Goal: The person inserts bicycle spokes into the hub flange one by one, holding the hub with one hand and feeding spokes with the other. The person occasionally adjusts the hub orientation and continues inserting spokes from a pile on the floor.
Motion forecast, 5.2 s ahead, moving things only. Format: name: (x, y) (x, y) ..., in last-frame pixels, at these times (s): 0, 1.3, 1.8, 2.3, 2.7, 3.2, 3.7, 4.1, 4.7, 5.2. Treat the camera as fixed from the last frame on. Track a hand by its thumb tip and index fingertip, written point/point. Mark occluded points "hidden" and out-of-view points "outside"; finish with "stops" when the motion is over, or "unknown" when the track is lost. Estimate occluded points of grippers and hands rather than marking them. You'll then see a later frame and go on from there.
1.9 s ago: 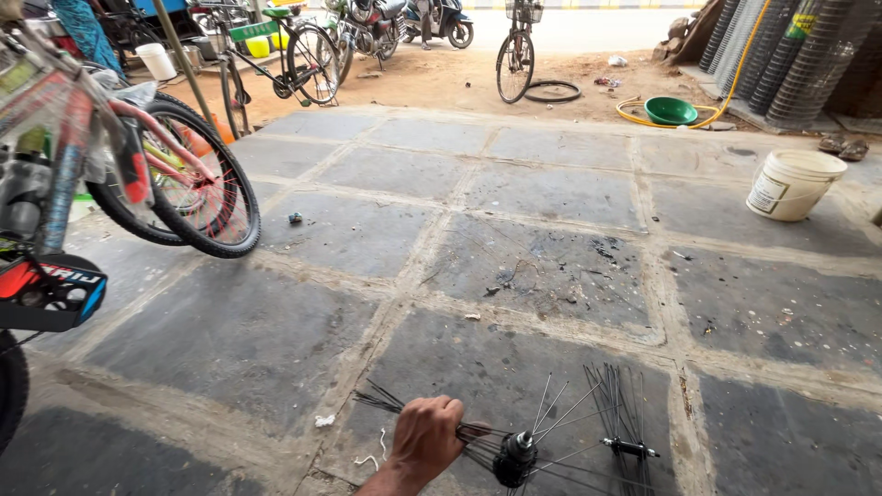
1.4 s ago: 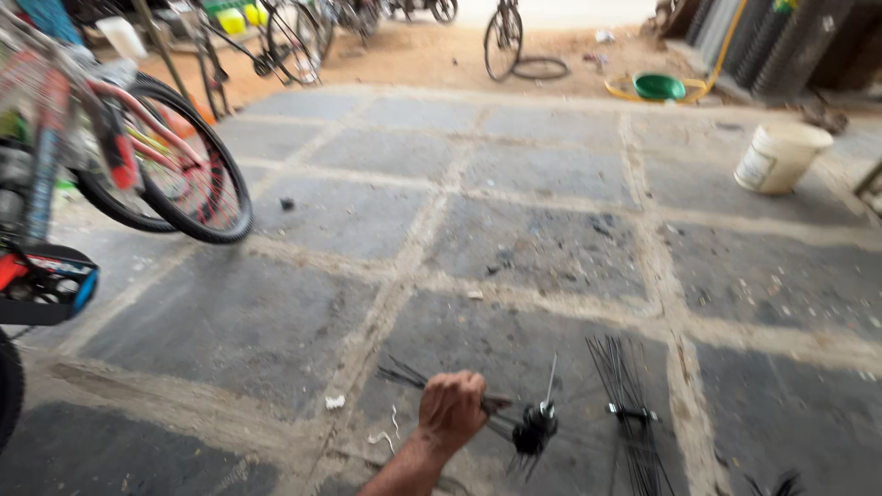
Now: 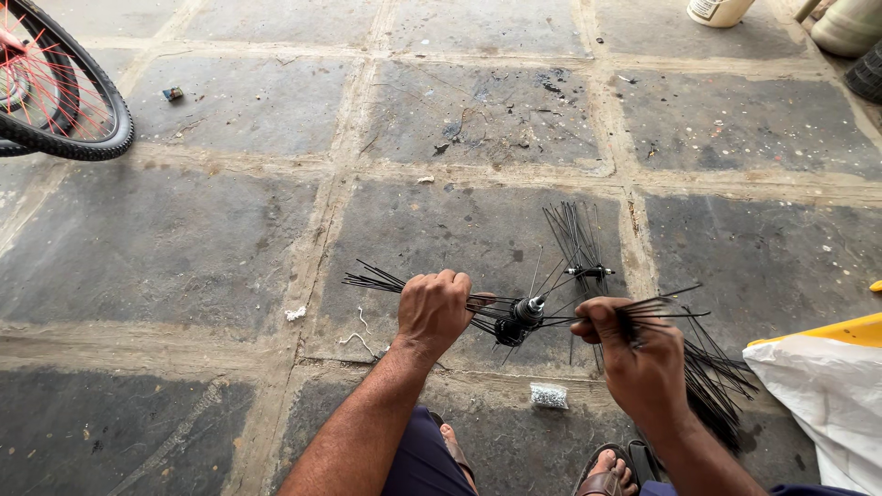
black bicycle hub with threaded spokes: (518, 320) (526, 323) (525, 315) (527, 315) (526, 313) (512, 316) (475, 335) (454, 351) (475, 337) (486, 335)
handful of loose black spokes: (631, 313) (617, 277) (623, 302) (609, 307) (592, 318) (753, 387) (697, 366) (597, 371) (598, 354) (587, 375)
left hand: (468, 284)/(453, 302) (482, 289)/(458, 302) (478, 284)/(454, 299) (485, 286)/(455, 299) (487, 285)/(454, 297) (469, 274)/(454, 291) (463, 305)/(427, 305) (441, 320)/(407, 321) (481, 292)/(438, 292) (491, 278)/(456, 277)
right hand: (597, 311)/(585, 312) (587, 286)/(579, 294) (600, 300)/(582, 308) (586, 307)/(582, 311) (565, 320)/(572, 308) (743, 376)/(701, 388) (712, 354)/(697, 374) (584, 355)/(581, 360) (587, 339)/(577, 343) (561, 349)/(554, 361)

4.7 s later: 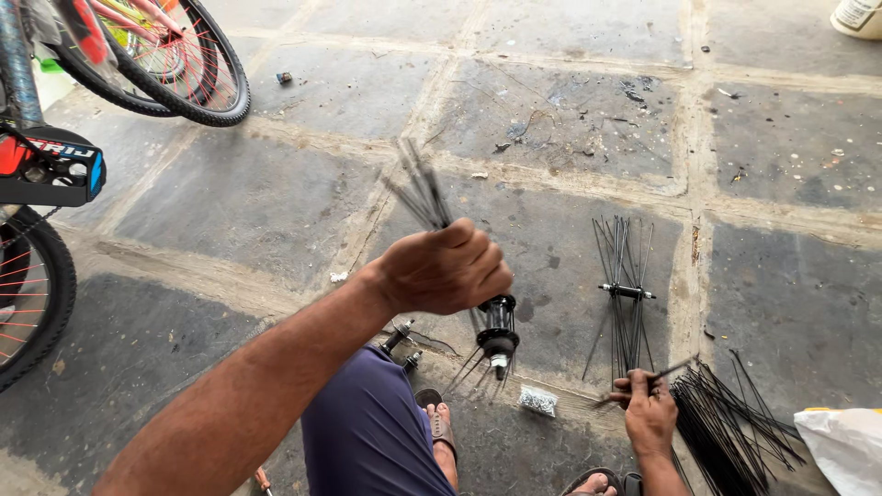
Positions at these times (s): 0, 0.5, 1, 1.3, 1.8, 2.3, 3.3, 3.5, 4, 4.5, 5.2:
black bicycle hub with threaded spokes: (498, 328) (505, 326) (563, 347) (544, 291) (559, 288) (556, 380) (538, 330) (537, 337) (540, 343) (537, 346) (530, 332)
handful of loose black spokes: (645, 384) (629, 404) (613, 325) (545, 369) (729, 342) (694, 357) (807, 373) (721, 366) (638, 337) (581, 322) (651, 329)
left hand: (511, 286)/(471, 278) (520, 273)/(486, 266) (604, 279)/(553, 272) (556, 220)/(517, 222) (510, 311)/(493, 260) (592, 411)/(597, 378) (536, 267)/(536, 287) (539, 271)/(539, 294) (542, 274)/(546, 300) (541, 276)/(547, 298) (528, 263)/(537, 289)
right hand: (635, 365)/(624, 367) (606, 370)/(596, 381) (579, 309)/(558, 302) (588, 349)/(522, 357) (698, 345)/(691, 353) (682, 366)/(691, 365) (759, 357)/(737, 347) (688, 343)/(662, 340) (598, 327)/(591, 327) (557, 324)/(563, 324) (617, 322)/(604, 332)

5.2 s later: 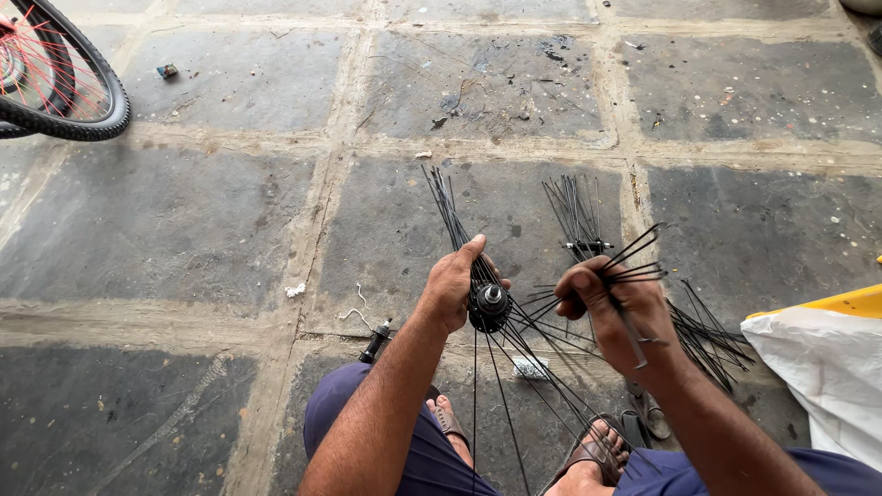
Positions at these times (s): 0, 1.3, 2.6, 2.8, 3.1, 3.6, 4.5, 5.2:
black bicycle hub with threaded spokes: (489, 306) (496, 317) (501, 315) (502, 312) (496, 313) (500, 312) (507, 309) (510, 308)
handful of loose black spokes: (606, 281) (584, 279) (565, 293) (569, 302) (581, 289) (598, 281) (589, 289) (593, 290)
left hand: (475, 238)/(489, 261) (491, 247)/(507, 270) (488, 247)/(506, 269) (485, 246)/(506, 269) (481, 245)/(506, 265) (486, 244)/(510, 266) (490, 241)/(513, 263) (493, 241)/(515, 261)
right hand: (575, 282)/(564, 292) (549, 280)/(542, 286) (533, 301)/(528, 295) (538, 307)/(522, 298) (552, 290)/(533, 271) (575, 285)/(565, 272) (558, 300)/(550, 282) (569, 289)/(562, 279)

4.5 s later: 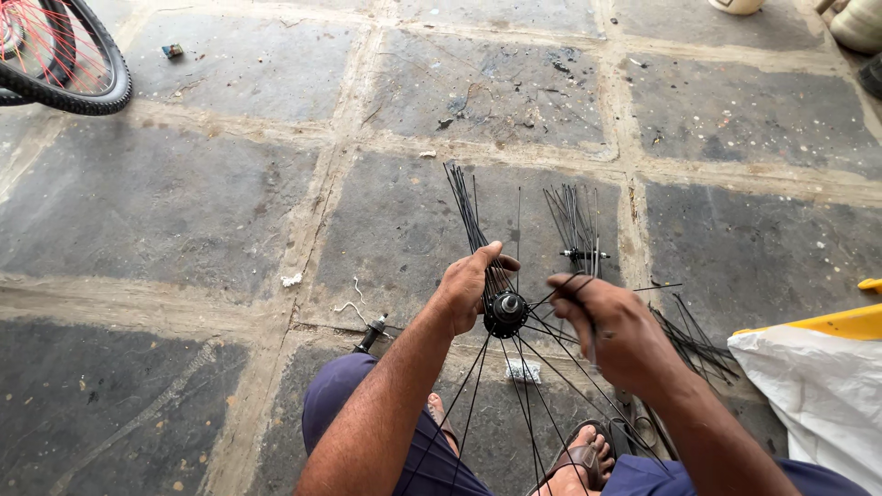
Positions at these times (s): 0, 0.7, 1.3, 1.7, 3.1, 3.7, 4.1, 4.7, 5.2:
black bicycle hub with threaded spokes: (506, 313) (509, 312) (511, 309) (514, 307) (516, 302) stops
handful of loose black spokes: (591, 296) (594, 297) (630, 287) (679, 291) (672, 297) (633, 288) (655, 304) (618, 302) (704, 329)
right hand: (560, 306)/(552, 288) (570, 295)/(564, 285) (592, 288)/(590, 264) (643, 276)/(628, 267) (656, 286)/(637, 283) (590, 286)/(598, 281) (612, 292)/(606, 276) (583, 294)/(577, 280) (676, 307)/(643, 285)

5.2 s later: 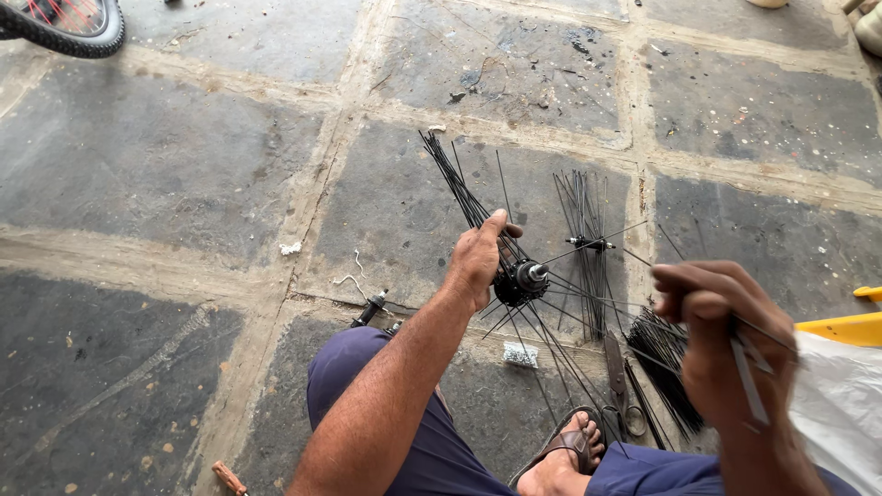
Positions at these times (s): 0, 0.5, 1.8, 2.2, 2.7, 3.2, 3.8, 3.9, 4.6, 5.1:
black bicycle hub with threaded spokes: (521, 281) (526, 278) (528, 278) (530, 278) (526, 276) (529, 282) (529, 283) (529, 283) (521, 294) (515, 302)
handful of loose black spokes: (724, 320) (653, 308) (669, 323) (633, 330) (714, 324) (624, 328) (608, 322) (596, 313) hidden hidden
left hand: (496, 216)/(517, 235) (498, 212)/(519, 231) (500, 213)/(521, 231) (502, 213)/(522, 230) (498, 212)/(518, 229) (501, 215)/(520, 236) (502, 216)/(522, 238) (502, 216)/(522, 236) (501, 221)/(527, 243) (507, 231)/(533, 258)
right hand: (697, 296)/(662, 272) (627, 290)/(623, 276) (635, 312)/(642, 302) (598, 315)/(604, 302) (693, 318)/(675, 291) (589, 320)/(576, 304) (571, 310)/(556, 298) (555, 308)/(548, 291) (569, 282)/(569, 262) (547, 235)/(561, 185)

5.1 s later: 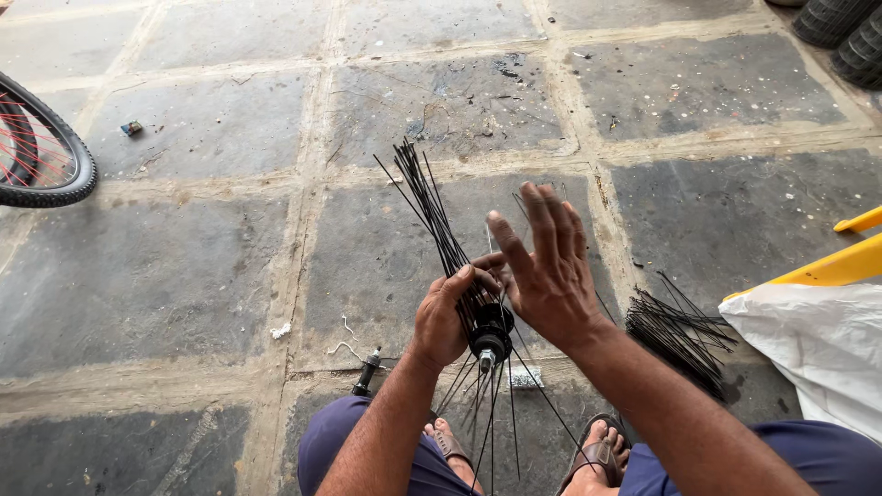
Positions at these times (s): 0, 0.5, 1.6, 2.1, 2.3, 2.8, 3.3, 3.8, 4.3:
black bicycle hub with threaded spokes: (489, 332) (488, 325) (493, 350) (505, 384) (497, 375) (503, 313) (523, 343) (557, 222) (574, 219)
left hand: (464, 267)/(496, 286) (461, 266)/(486, 265) (514, 296)/(513, 297) (549, 344)/(532, 355) (537, 325)/(531, 333) (572, 315)/(571, 305) (542, 316)/(548, 295) (464, 279)/(475, 280) (466, 333)/(473, 336)
right hand: (505, 260)/(496, 215) (498, 298)/(504, 291) (502, 289)/(508, 231) (530, 303)/(522, 270) (543, 282)/(567, 203) (567, 296)/(570, 272) (629, 298)/(640, 307) (642, 220)/(650, 206) (602, 274)/(620, 266)

